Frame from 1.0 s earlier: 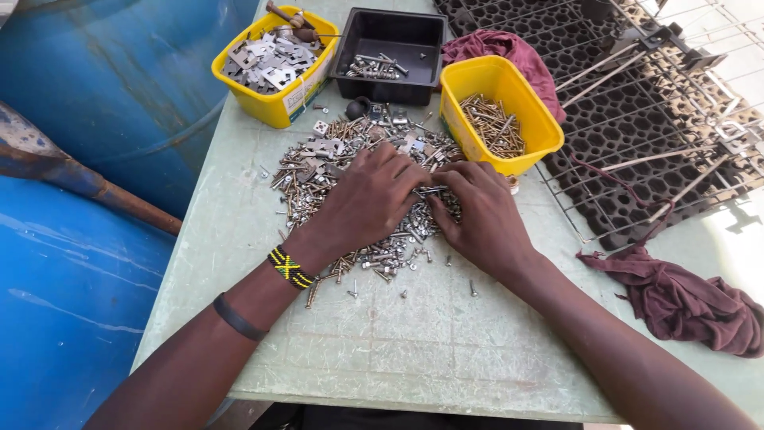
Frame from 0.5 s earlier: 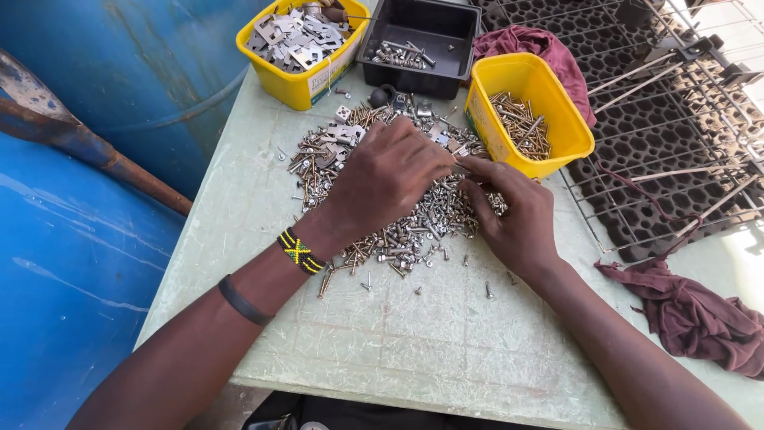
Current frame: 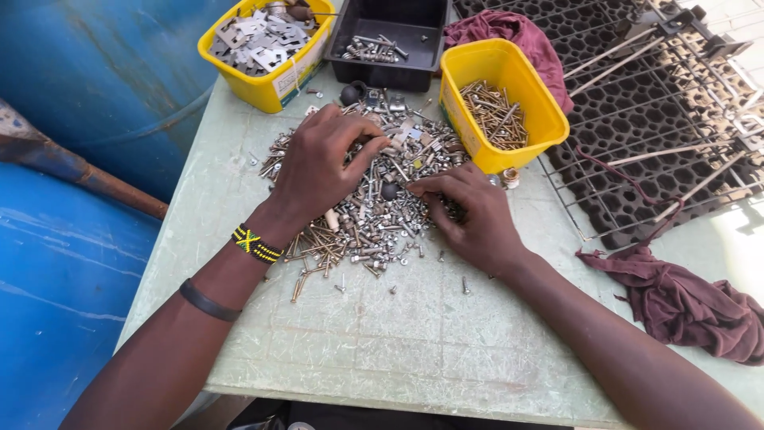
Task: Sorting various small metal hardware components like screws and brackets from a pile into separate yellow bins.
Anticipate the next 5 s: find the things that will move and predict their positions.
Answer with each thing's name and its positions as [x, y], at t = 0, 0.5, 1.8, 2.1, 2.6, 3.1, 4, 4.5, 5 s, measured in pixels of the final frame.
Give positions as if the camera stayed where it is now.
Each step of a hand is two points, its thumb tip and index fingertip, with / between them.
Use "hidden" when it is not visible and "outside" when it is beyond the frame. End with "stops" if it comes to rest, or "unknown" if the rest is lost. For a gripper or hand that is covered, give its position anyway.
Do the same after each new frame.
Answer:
small black round cap: [389, 190] [389, 190] [389, 190] [389, 190] [389, 190] [393, 191] [393, 199] [328, 105] hidden
long metal screw: [392, 147] [370, 111] hidden hidden hidden hidden hidden hidden hidden
left hand: [384, 136]/[382, 131] [355, 117]/[351, 108] [365, 141]/[370, 137] [395, 196]/[397, 181] [394, 197]/[389, 181] [391, 200]/[390, 181] [400, 221]/[408, 170] [328, 112]/[335, 96] outside
right hand: [429, 197]/[416, 191] [425, 209]/[407, 196] [412, 207]/[389, 169] [410, 198]/[397, 169] [408, 191]/[397, 163] [424, 186]/[406, 175] [409, 212]/[404, 184] [419, 195]/[413, 182] [422, 199]/[411, 189]

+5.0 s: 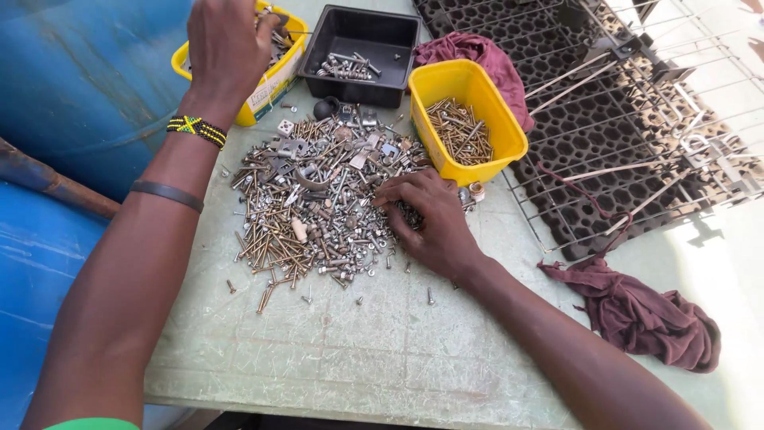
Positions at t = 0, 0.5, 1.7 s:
black rubber knob: [325, 107] hidden [262, 7]
left hand: [275, 14]/[252, 9] [325, 114]/[343, 100] [273, 8]/[279, 3]

